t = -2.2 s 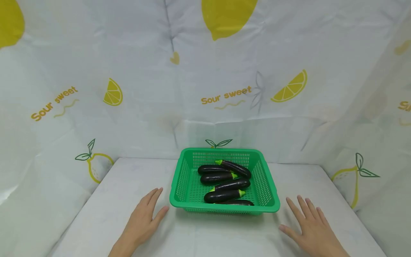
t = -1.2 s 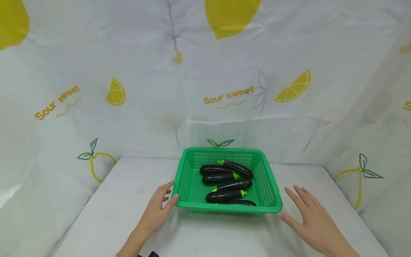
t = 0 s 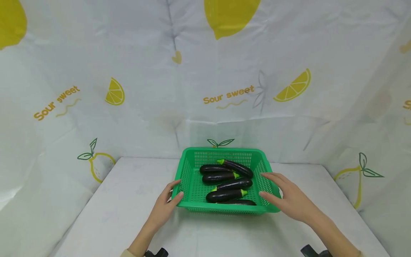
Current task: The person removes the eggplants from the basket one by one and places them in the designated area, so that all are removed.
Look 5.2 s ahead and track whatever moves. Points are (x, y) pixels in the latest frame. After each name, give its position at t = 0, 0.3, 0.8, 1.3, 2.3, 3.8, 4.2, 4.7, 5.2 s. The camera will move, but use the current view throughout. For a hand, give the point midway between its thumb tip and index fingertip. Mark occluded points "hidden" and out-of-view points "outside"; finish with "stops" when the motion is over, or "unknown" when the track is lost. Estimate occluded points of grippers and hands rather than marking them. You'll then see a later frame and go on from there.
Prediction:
dark purple eggplant: (238, 202) (238, 202) (238, 202) (238, 202) (238, 202) (234, 190) (243, 182) (258, 177) (273, 170)
right hand: (266, 183) (260, 182) (250, 183) (243, 187) (237, 198) (250, 188) (261, 181) (278, 177) (293, 171)

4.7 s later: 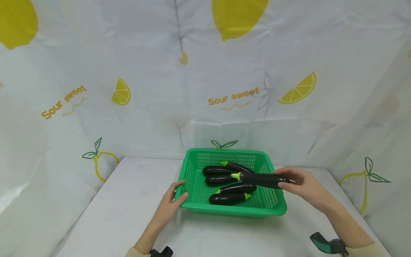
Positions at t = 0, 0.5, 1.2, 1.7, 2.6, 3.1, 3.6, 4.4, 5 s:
dark purple eggplant: (262, 179) (277, 172) (292, 169) (301, 172) (295, 185) (292, 187) (292, 188) (294, 191) (294, 194)
right hand: (282, 180) (298, 174) (313, 173) (321, 174) (313, 185) (311, 190) (310, 189) (314, 190) (316, 193)

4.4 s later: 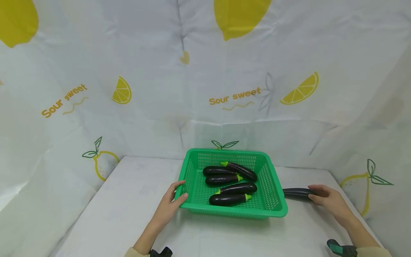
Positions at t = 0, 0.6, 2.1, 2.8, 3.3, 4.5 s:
right hand: (315, 192) (317, 194) (308, 179) (286, 172) (272, 174) (247, 177)

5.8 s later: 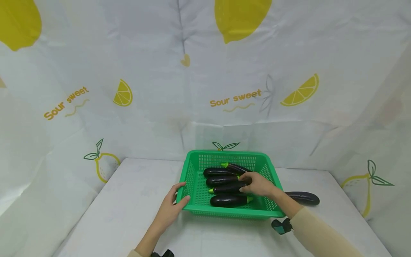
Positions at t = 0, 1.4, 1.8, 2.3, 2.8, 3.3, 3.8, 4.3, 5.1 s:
dark purple eggplant: (231, 188) (251, 181) (264, 180) (283, 182) (306, 184) (317, 188) (316, 199) (308, 207) (304, 207)
right hand: (244, 187) (267, 177) (283, 179) (304, 182) (326, 184) (336, 190) (332, 202) (324, 206) (322, 208)

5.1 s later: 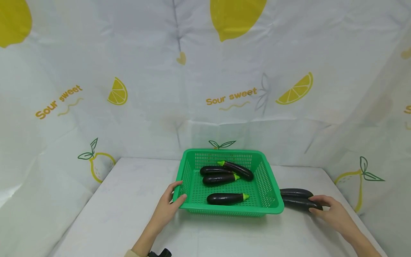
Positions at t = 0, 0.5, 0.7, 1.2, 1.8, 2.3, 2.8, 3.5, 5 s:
right hand: (316, 204) (316, 204) (317, 204) (316, 205) (317, 205) (316, 201) (304, 190) (283, 172) (245, 155)

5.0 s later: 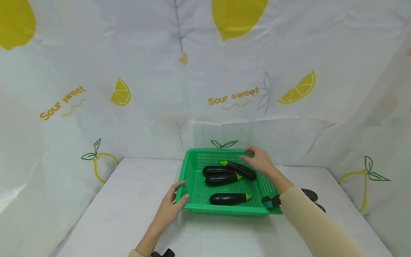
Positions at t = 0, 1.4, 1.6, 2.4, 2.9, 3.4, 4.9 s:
dark purple eggplant: (240, 169) (236, 169) (235, 169) (235, 162) (244, 161) (256, 165) (308, 190)
right hand: (248, 155) (242, 171) (242, 169) (245, 161) (253, 159) (266, 163) (320, 190)

